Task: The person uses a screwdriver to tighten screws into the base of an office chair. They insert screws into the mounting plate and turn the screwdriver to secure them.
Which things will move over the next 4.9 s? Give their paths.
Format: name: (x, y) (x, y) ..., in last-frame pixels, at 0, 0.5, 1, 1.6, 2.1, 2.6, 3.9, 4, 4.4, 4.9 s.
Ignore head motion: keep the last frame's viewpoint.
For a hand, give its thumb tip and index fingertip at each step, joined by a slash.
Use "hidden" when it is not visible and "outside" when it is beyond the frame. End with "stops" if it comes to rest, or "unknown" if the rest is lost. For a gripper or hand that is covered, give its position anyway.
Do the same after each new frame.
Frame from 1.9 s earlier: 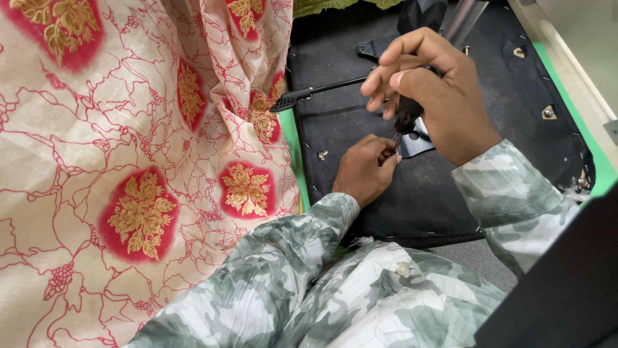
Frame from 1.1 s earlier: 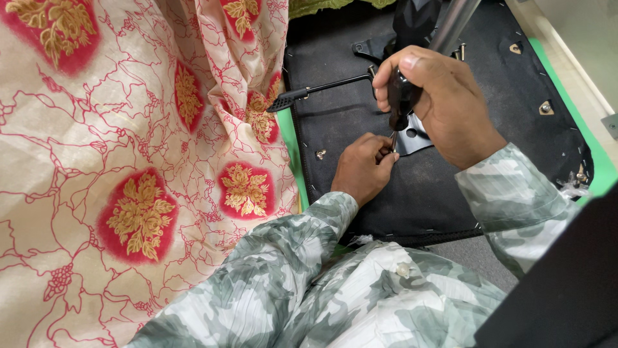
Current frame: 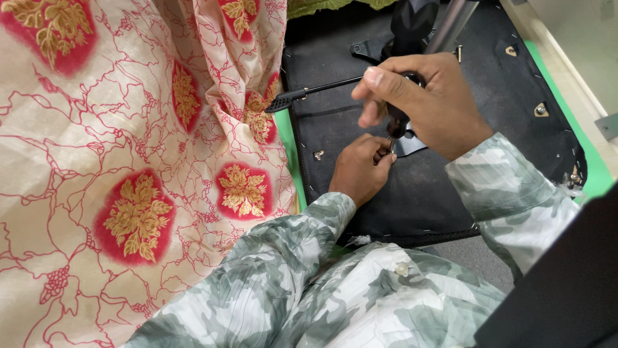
black-handled screwdriver: (399, 116) (396, 106) (405, 112) (397, 108) (391, 111) (405, 108) (389, 127) (389, 128) (397, 116) (406, 106)
right hand: (374, 74)/(363, 96) (406, 59)/(377, 88) (402, 67)/(404, 81) (382, 52)/(382, 85) (381, 73)/(379, 78) (395, 66)/(385, 69) (360, 92)/(375, 91) (358, 95)/(378, 90) (368, 70)/(367, 100) (413, 54)/(387, 81)

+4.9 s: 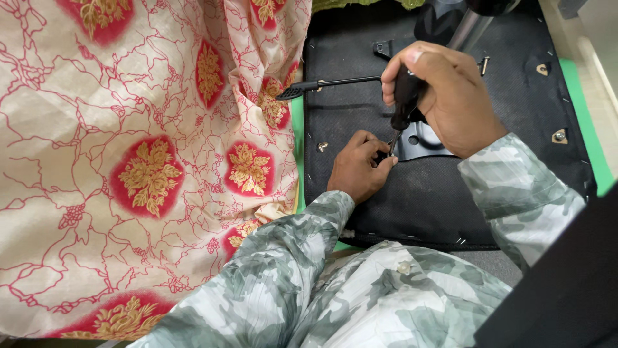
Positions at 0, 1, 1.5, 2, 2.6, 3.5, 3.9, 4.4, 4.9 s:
black-handled screwdriver: (405, 104) (408, 110) (390, 113) (391, 115) (390, 108) (393, 118) (391, 113) (385, 118) (391, 115)
right hand: (416, 54)/(389, 78) (395, 50)/(394, 88) (380, 78)/(379, 93) (378, 81)/(362, 81) (392, 68)/(372, 87) (369, 78)/(352, 87) (383, 66)/(372, 96) (370, 87)/(377, 89) (370, 75)/(361, 76)

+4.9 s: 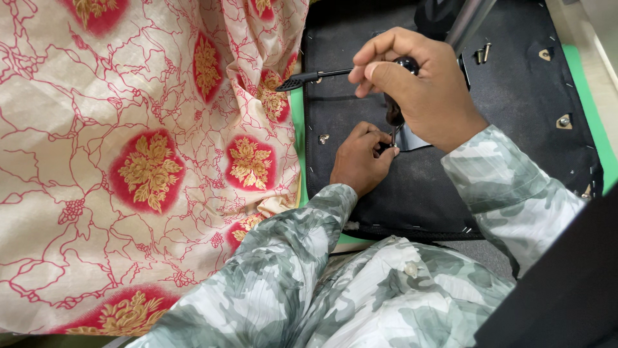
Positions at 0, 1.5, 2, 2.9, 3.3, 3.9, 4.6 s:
right hand: (371, 67)/(362, 68) (373, 80)/(360, 78) (390, 52)/(377, 81) (388, 60)/(369, 68) (401, 47)/(373, 75) (378, 82)/(391, 82) (383, 55)/(374, 88)

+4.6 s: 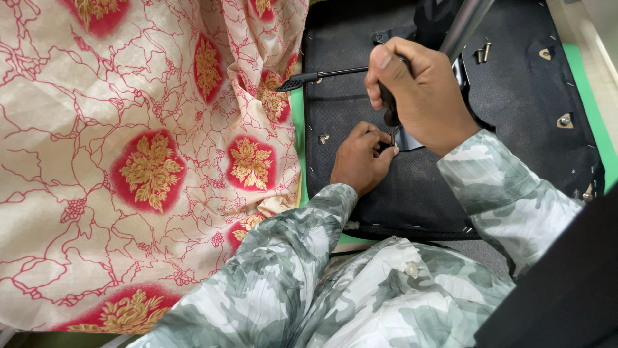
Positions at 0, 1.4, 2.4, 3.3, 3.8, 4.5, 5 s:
black-handled screwdriver: (390, 108) (390, 112) (392, 112) (386, 106) (398, 106) (402, 97) (402, 108)
right hand: (381, 53)/(373, 87) (363, 69)/(369, 99) (373, 79)/(358, 82) (374, 71)/(375, 81) (384, 66)/(392, 50) (410, 48)/(383, 68) (383, 73)/(404, 73)

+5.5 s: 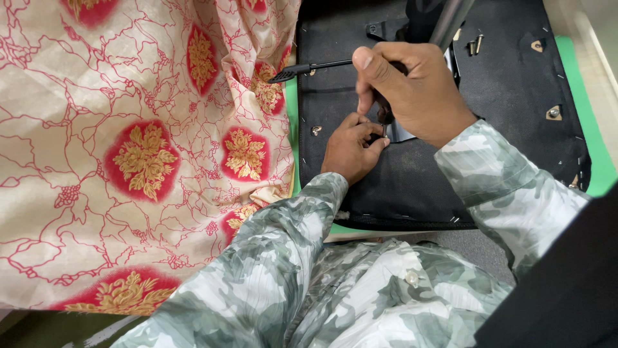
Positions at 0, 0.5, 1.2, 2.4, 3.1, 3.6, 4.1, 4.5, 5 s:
black-handled screwdriver: (384, 106) (397, 91) (392, 91) (393, 96) (394, 88) (401, 89) (413, 92) (409, 88) (397, 94)
right hand: (360, 58)/(358, 90) (402, 49)/(380, 71) (388, 44)/(381, 53) (379, 68)/(389, 72) (408, 35)/(383, 70) (404, 50)/(405, 60) (421, 55)/(401, 61) (422, 24)/(402, 67) (396, 56)/(398, 68)

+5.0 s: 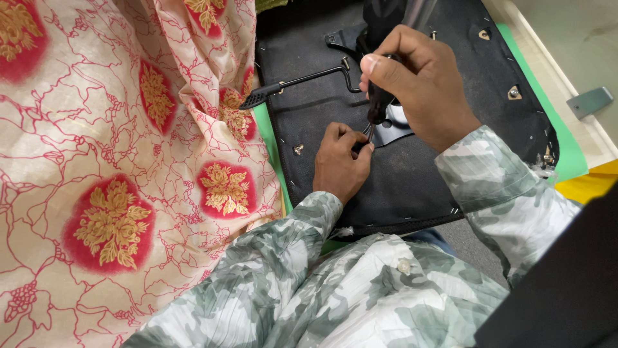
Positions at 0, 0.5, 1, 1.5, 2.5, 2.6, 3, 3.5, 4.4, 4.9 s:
black-handled screwdriver: (379, 102) (378, 101) (370, 97) (371, 110) (381, 102) (382, 105) (377, 100) (379, 95) (371, 99) (364, 106)
right hand: (371, 64)/(375, 76) (363, 52)/(354, 83) (372, 56)/(354, 78) (355, 76)/(366, 82) (375, 66)/(381, 79) (370, 71)/(382, 79) (358, 47)/(356, 78) (377, 56)/(362, 76) (365, 51)/(354, 88) (346, 79)/(357, 80)

